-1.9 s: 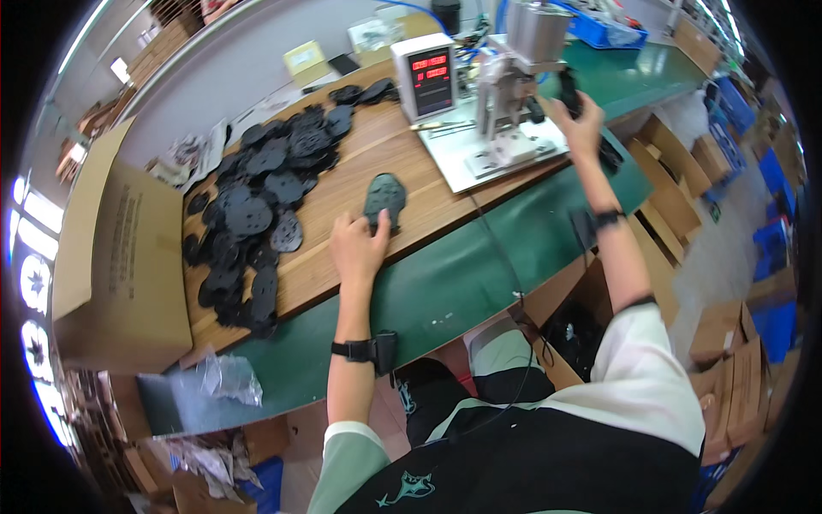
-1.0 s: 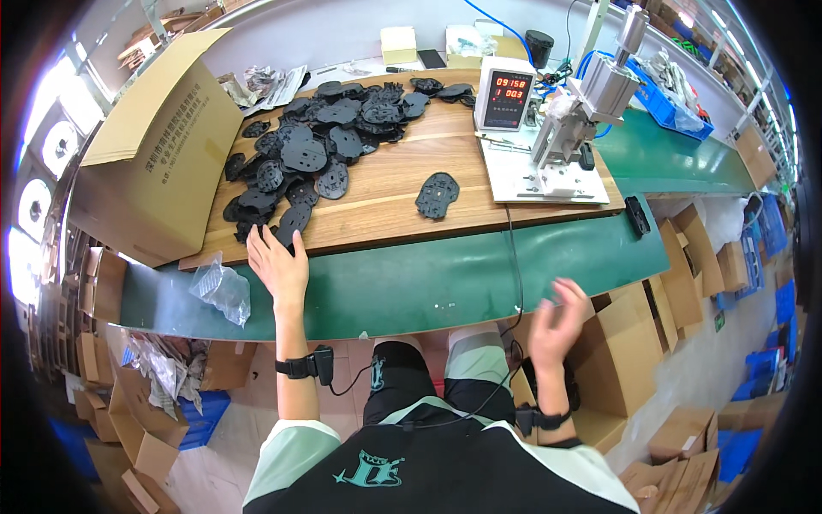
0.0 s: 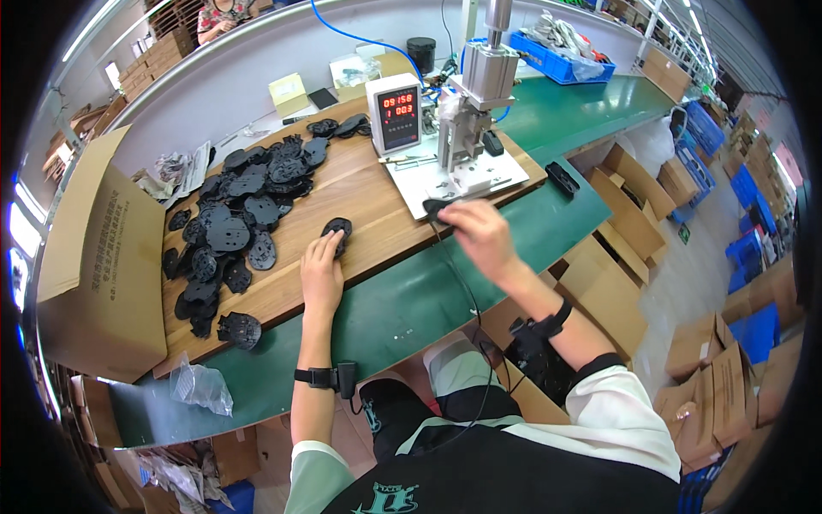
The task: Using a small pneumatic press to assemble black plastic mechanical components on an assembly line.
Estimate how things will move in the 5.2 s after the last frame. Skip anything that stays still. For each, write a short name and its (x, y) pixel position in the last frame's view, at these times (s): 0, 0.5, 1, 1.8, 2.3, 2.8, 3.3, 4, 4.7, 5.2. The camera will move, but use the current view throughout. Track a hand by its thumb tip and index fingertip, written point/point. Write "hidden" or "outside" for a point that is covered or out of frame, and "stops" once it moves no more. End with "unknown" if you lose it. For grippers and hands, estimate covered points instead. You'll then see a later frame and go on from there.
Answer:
black oval plastic plate: (442, 211) (480, 176) (480, 178) (476, 179) (476, 179) (475, 178) (478, 178) (551, 374) (543, 368) hidden
black oval plastic plate: (337, 236) (337, 244) (338, 241) (327, 241) (324, 241) (323, 240) (382, 217) (473, 175) (473, 175) (480, 179)
left hand: (333, 260)/(339, 231) (332, 268)/(333, 234) (335, 259)/(334, 237) (329, 252)/(326, 231) (327, 252)/(321, 231) (326, 255)/(321, 232) (383, 242)/(389, 215) (479, 197)/(491, 178) stops
right hand: (457, 230)/(445, 214) (492, 193)/(485, 179) (494, 196)/(483, 186) (488, 195)/(480, 186) unknown

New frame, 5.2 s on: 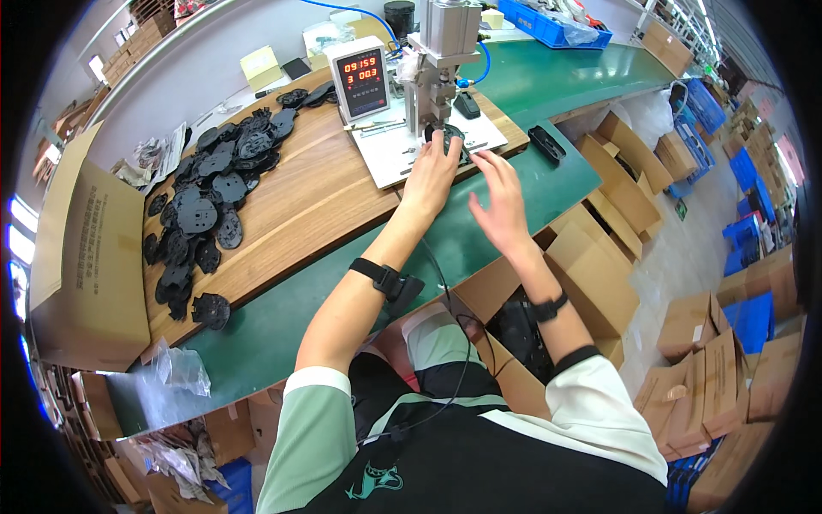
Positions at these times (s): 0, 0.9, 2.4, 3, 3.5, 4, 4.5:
black oval plastic plate: (446, 143) (438, 142) (514, 329) hidden hidden hidden hidden
black oval plastic plate: (211, 311) (210, 315) (436, 139) (437, 139) (438, 136) (434, 144) (434, 143)
black oval plastic plate: (229, 229) (229, 229) (229, 229) (229, 229) (229, 229) (229, 229) (308, 232)
left hand: (442, 167)/(450, 142) (206, 339)/(199, 309) (440, 166)/(451, 146) (440, 167)/(453, 146) (448, 161)/(463, 113) (254, 230)/(226, 214) (336, 253)/(317, 226)
right hand: (476, 194)/(474, 160) (450, 165)/(442, 151) (513, 329)/(513, 320) (515, 299)/(513, 291) (452, 162)/(447, 136) (457, 162)/(443, 144) (455, 165)/(444, 149)

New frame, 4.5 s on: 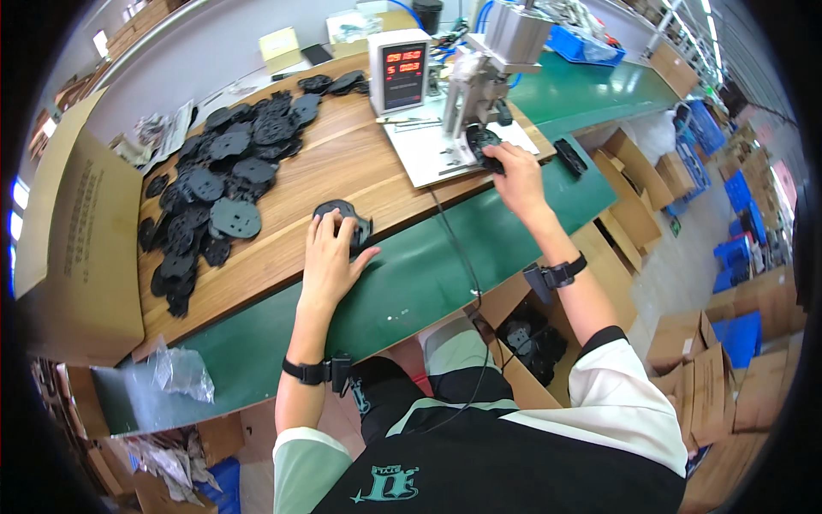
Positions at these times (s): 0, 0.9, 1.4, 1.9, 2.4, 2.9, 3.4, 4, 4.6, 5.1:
black oval plastic plate: (485, 148) (550, 178) (553, 340) (522, 331) hidden hidden hidden hidden hidden hidden
black oval plastic plate: (343, 224) (447, 176) (486, 146) (485, 144) (491, 144) (491, 150) (488, 148) (487, 148) (584, 280) (533, 338)
black oval plastic plate: (236, 218) (236, 218) (236, 218) (236, 218) (236, 218) (236, 218) (271, 219) (334, 204) (508, 154) (500, 142)
left hand: (370, 248)/(353, 218) (439, 209)/(465, 184) (478, 170)/(499, 152) (479, 170)/(497, 152) (484, 168)/(502, 136) (283, 189)/(254, 162) (266, 213)/(245, 190) (313, 221)/(321, 199) (487, 182)/(505, 167) (482, 170)/(500, 154)
right hand: (497, 171)/(489, 154) (559, 193)/(558, 174) (551, 340)/(552, 331) (529, 330)/(528, 321) (503, 189)/(508, 151) (498, 172)/(490, 154) (498, 173)/(490, 155) (498, 169)/(489, 153) (579, 289)/(583, 278) (533, 339)/(534, 331)

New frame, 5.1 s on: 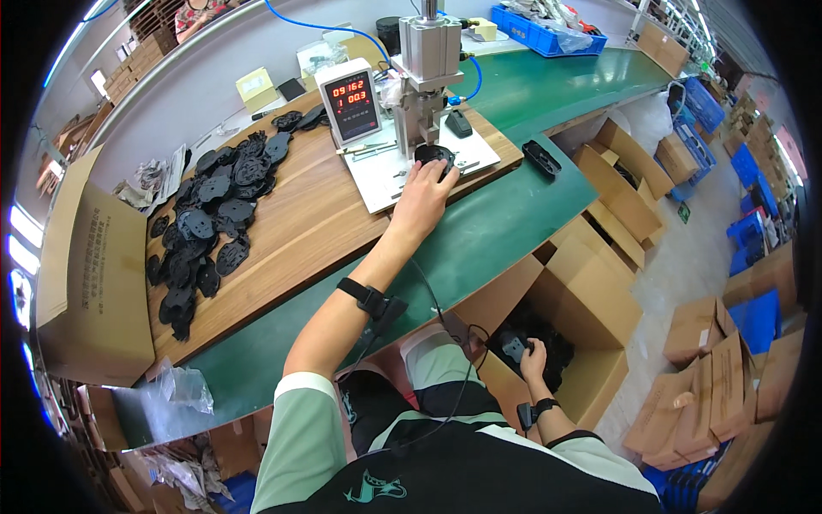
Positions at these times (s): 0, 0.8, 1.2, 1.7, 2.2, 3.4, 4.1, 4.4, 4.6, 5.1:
black oval plastic plate: (434, 161) (436, 160) (439, 155) (447, 164) (440, 162) (538, 309) (519, 343) (515, 346) (516, 349) hidden
black oval plastic plate: (232, 256) (232, 256) (232, 256) (232, 256) (338, 249) (431, 165) stops
left hand: (438, 187)/(454, 168) (443, 188)/(454, 165) (455, 193)/(472, 149) (275, 229)/(242, 210) (365, 279)/(356, 252) (432, 190)/(450, 166) (442, 186)/(454, 164) (436, 190)/(451, 167) stops
right hand: (528, 348)/(529, 339) (500, 299)/(499, 280) (453, 184)/(448, 160) (470, 178)/(456, 163) (466, 181)/(452, 167) (539, 318)/(543, 309) (518, 344)/(522, 339) (517, 351)/(522, 345) (510, 355)/(514, 347) (515, 336)/(513, 327)

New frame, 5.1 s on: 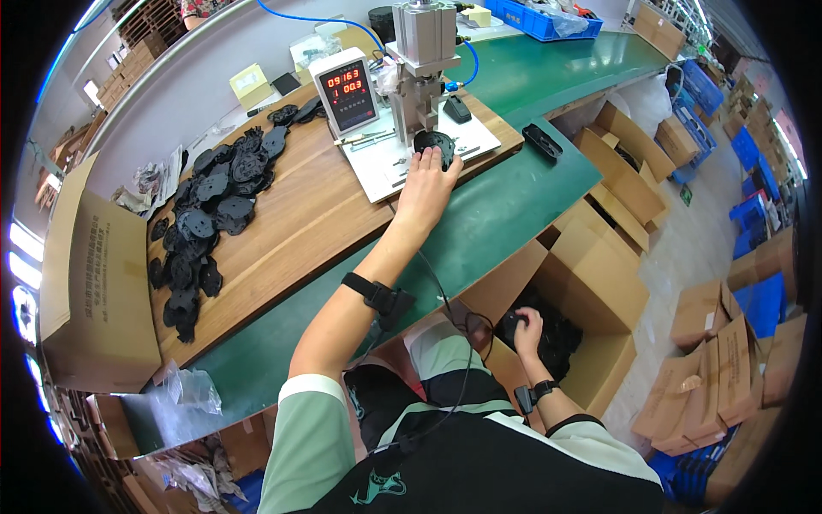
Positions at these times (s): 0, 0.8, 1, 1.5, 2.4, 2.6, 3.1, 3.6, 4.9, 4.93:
black oval plastic plate: (434, 148) (433, 147) (435, 155) (443, 165) (435, 147) stops
left hand: (437, 178)/(452, 154) (443, 179)/(448, 140) (438, 185)/(447, 151) (311, 221)/(306, 200) (305, 224)/(304, 210) (306, 224)/(306, 210) (308, 225)/(307, 211) (307, 227)/(307, 214) (300, 224)/(304, 233) (300, 224)/(304, 234)
right hand: (522, 322)/(519, 313) (453, 177)/(443, 149) (460, 177)/(447, 156) (462, 188)/(447, 164) (459, 166)/(440, 151) stops

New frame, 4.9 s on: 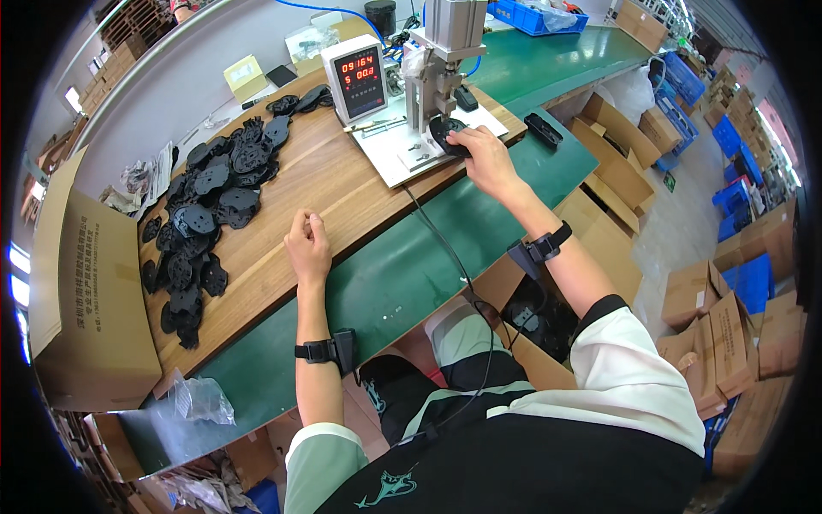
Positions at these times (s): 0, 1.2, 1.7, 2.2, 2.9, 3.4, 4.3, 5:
black oval plastic plate: (451, 136) (400, 254) (400, 251) (399, 253) (410, 255) (556, 305) hidden hidden
black oval plastic plate: (239, 206) (239, 206) (239, 206) (239, 206) (239, 206) (267, 201) (284, 226) (339, 208)
black oval plastic plate: hidden hidden hidden hidden hidden hidden (266, 231) (285, 228)
left hand: (312, 213)/(316, 223) (385, 234)/(389, 237) (356, 178)/(351, 188) (355, 131)/(354, 131) (297, 209)/(283, 197) (268, 225)/(256, 205) (286, 246)/(277, 228) (291, 246)/(271, 220)
right hand: (472, 154)/(453, 137) (427, 273)/(403, 262) (424, 273)/(404, 256) (419, 274)/(400, 258) (436, 277)/(420, 261) (550, 315)/(553, 305) (476, 278)/(468, 263) (360, 234)/(324, 215)

